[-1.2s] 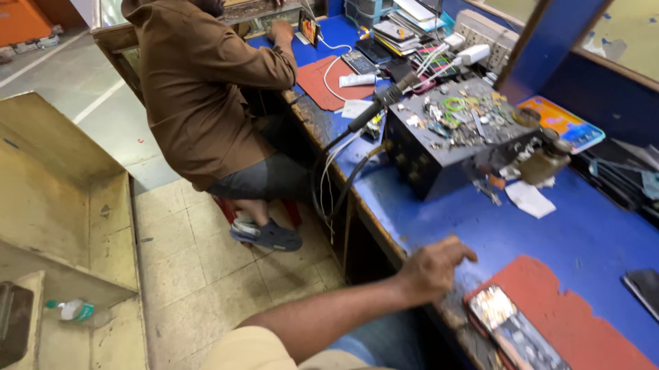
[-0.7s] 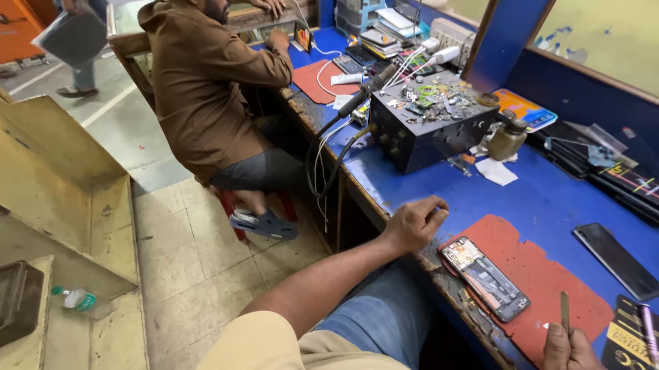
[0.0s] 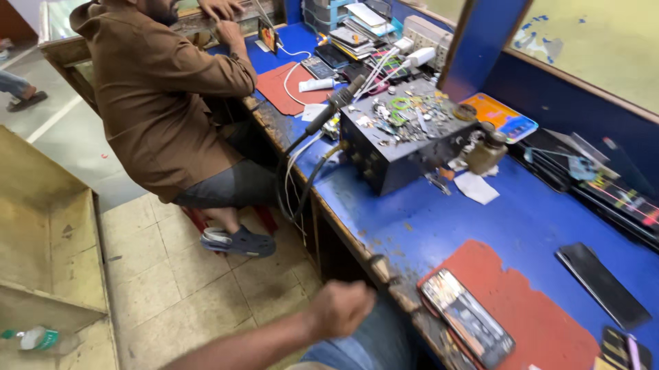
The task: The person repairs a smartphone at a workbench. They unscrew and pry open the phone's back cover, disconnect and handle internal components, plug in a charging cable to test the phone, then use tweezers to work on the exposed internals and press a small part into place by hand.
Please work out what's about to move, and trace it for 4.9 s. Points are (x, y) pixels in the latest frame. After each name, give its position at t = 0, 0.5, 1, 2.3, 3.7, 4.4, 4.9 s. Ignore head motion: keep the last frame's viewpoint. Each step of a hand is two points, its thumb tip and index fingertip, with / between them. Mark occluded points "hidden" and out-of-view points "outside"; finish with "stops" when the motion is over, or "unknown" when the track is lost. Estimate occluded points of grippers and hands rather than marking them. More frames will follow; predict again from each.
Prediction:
opened smartphone with exposed internals: (466, 318) (466, 318) (466, 318) (466, 318) (495, 332) (515, 335) (526, 323)
metal tweezers: outside outside outside outside outside outside (510, 353)
left hand: (367, 300)/(363, 300) (341, 330)/(337, 324) (397, 272)/(409, 265) (416, 169)/(428, 159) (449, 346)/(481, 291) (463, 322)/(472, 324) (488, 333)/(492, 337)
right hand: (552, 329)/(555, 325) outside outside outside (503, 361)/(508, 350) outside outside/(518, 351)

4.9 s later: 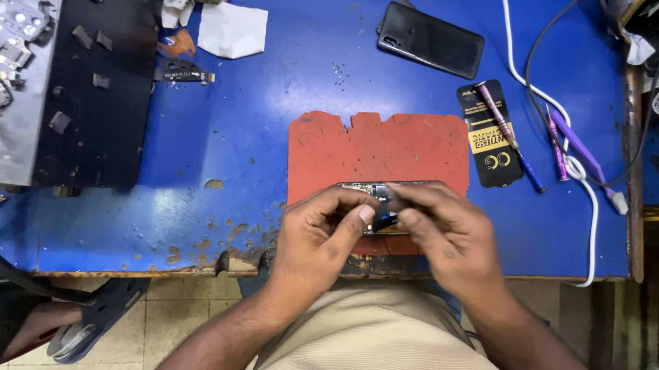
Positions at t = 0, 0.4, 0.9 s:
metal tweezers: (394, 200) (368, 196) (367, 203)
right hand: (410, 213)/(399, 191) (383, 216)/(372, 185) (380, 223)/(372, 190)

